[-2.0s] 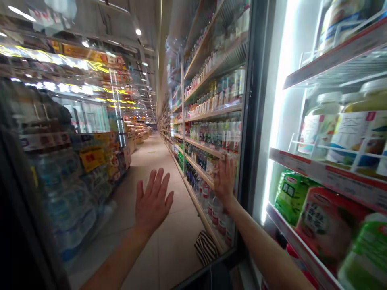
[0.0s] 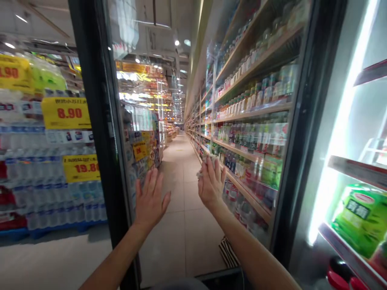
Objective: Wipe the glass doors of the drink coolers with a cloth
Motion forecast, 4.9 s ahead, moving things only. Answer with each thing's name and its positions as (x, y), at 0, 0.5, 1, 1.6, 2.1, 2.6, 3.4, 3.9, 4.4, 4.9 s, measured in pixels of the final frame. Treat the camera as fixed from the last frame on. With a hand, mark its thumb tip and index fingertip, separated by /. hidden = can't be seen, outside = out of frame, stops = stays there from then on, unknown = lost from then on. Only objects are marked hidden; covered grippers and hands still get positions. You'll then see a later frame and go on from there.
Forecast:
small grey-white cloth: (207, 168) (176, 183) (201, 156) (191, 151) (211, 141) (241, 128) (241, 133) (267, 128) (247, 133) (243, 131)
black-framed glass cooler door: (198, 133) (202, 133) (203, 129) (203, 129) (201, 122) (201, 116) (200, 115) (201, 117) (200, 117) (200, 120)
left hand: (169, 191)/(163, 174) (159, 186)/(152, 170) (158, 186)/(151, 170) (159, 186)/(152, 170) (178, 159)/(174, 141) (177, 159)/(173, 141) (179, 159)/(175, 140) (207, 147)/(207, 128) (206, 150)/(206, 133) (206, 150)/(207, 131)
right hand: (196, 180)/(195, 166) (180, 190)/(174, 180) (191, 171)/(189, 158) (184, 164)/(180, 152) (211, 149)/(210, 135) (227, 142)/(230, 126) (237, 143)/(239, 129) (255, 138)/(259, 123) (244, 143)/(247, 127) (237, 142)/(237, 127)

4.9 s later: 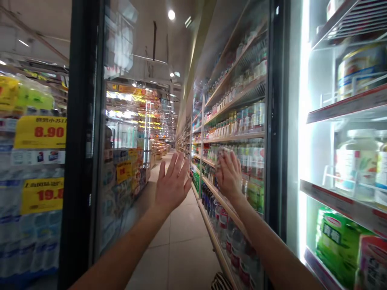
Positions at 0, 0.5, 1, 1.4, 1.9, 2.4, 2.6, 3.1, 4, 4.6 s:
small grey-white cloth: (224, 157) (219, 150) (195, 153) (189, 144) (206, 123) (196, 135) (197, 139) (202, 141) (184, 163) (185, 168)
black-framed glass cooler door: (184, 147) (185, 145) (185, 144) (186, 145) (186, 139) (186, 141) (185, 142) (184, 140) (183, 143) (185, 145)
left hand: (190, 176)/(190, 158) (170, 167)/(164, 146) (166, 163)/(160, 144) (166, 164)/(160, 144) (164, 163)/(159, 144) (153, 154)/(148, 134) (154, 154)/(149, 135) (154, 162)/(147, 141) (155, 174)/(148, 154) (156, 180)/(150, 160)
right hand: (220, 168)/(219, 154) (211, 164)/(212, 149) (199, 159)/(194, 147) (192, 150)/(187, 139) (196, 138)/(193, 125) (192, 150)/(188, 136) (191, 151)/(187, 138) (195, 156)/(192, 142) (186, 170)/(179, 157) (189, 176)/(184, 163)

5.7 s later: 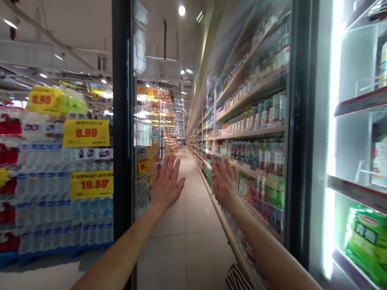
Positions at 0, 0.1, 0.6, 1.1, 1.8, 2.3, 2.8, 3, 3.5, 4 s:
small grey-white cloth: (220, 164) (233, 159) (229, 176) (243, 179) (236, 185) (241, 184) (208, 196) (223, 182) (194, 180) (193, 192)
left hand: (183, 176)/(180, 158) (183, 176)/(180, 159) (190, 184)/(188, 166) (198, 193)/(198, 176) unknown
right hand: (217, 174)/(214, 161) (221, 173)/(221, 160) (227, 181)/(227, 168) (236, 188)/(236, 175) (235, 193)/(235, 180) (229, 196)/(231, 182) (212, 203)/(208, 190) (213, 197)/(211, 184) (195, 191)/(188, 181) (195, 197)/(188, 188)

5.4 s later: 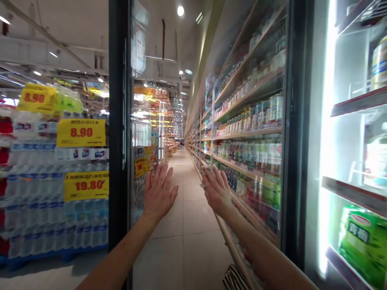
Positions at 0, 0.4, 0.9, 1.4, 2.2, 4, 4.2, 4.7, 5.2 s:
small grey-white cloth: (208, 174) (216, 169) (248, 154) (258, 155) (258, 137) (203, 134) (206, 134) (202, 150) (202, 157)
black-framed glass cooler door: hidden (203, 143) (203, 144) (203, 143) (202, 140) (186, 164) (195, 156) (205, 145) (211, 142)
right hand: (213, 180)/(208, 168) (217, 177)/(213, 165) (237, 166)/(238, 153) (248, 163)/(251, 150) (248, 147)/(249, 135) (216, 144)/(220, 128) (223, 143)/(227, 124) (217, 151)/(218, 135) (218, 153)/(220, 138)

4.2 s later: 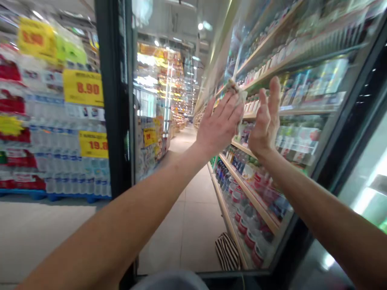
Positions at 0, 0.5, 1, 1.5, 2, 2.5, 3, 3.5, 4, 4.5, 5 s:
small grey-white cloth: (236, 95) (226, 117) (223, 127) (189, 106) (208, 133) (197, 149) (177, 127) (211, 153) (178, 124) (194, 139) (186, 136)
black-framed glass cooler door: (215, 125) (230, 112) (237, 110) (232, 114) (230, 117) (232, 120) (229, 121) (231, 126) (229, 119) (232, 119) (235, 119)
left hand: (232, 121)/(239, 104) (220, 138)/(226, 119) (214, 144)/(223, 125) (207, 137)/(211, 115) (203, 153)/(215, 134) (198, 164)/(205, 150) (192, 156)/(197, 138) (205, 166)/(214, 152) (193, 153)/(196, 135) (191, 158)/(200, 143) (186, 154)/(193, 138)
right hand: (259, 110)/(274, 80) (245, 122)/(251, 100) (244, 126)/(252, 105) (247, 127)/(252, 106) (246, 127)/(250, 107) (247, 135)/(251, 116) stops

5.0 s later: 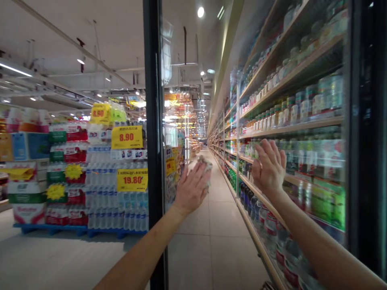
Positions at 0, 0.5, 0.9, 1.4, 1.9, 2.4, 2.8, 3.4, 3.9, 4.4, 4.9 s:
small grey-white cloth: (203, 168) (222, 159) (241, 156) (263, 143) (260, 130) (234, 124) (243, 115) (217, 146) (246, 130) (220, 139) (223, 154)
black-framed glass cooler door: (242, 147) (206, 149) (221, 151) (241, 143) (238, 141) (240, 141) (240, 136) (242, 136) (239, 141) (239, 142) (240, 144)
left hand: (204, 182)/(208, 168) (221, 182)/(216, 159) (209, 186)/(198, 161) (206, 183)/(198, 162) (191, 172)/(181, 154) (190, 172)/(181, 155) (189, 173)/(181, 155) (186, 176)/(181, 159) stops
right hand: (254, 159)/(255, 144) (218, 183)/(220, 161) (239, 168)/(237, 158) (249, 157)/(252, 145) (250, 146)/(248, 132) (235, 139)/(229, 122) (239, 129)/(239, 111) (225, 152)/(216, 145) (243, 141)/(237, 130) (216, 154)/(211, 138) (227, 162)/(219, 154)

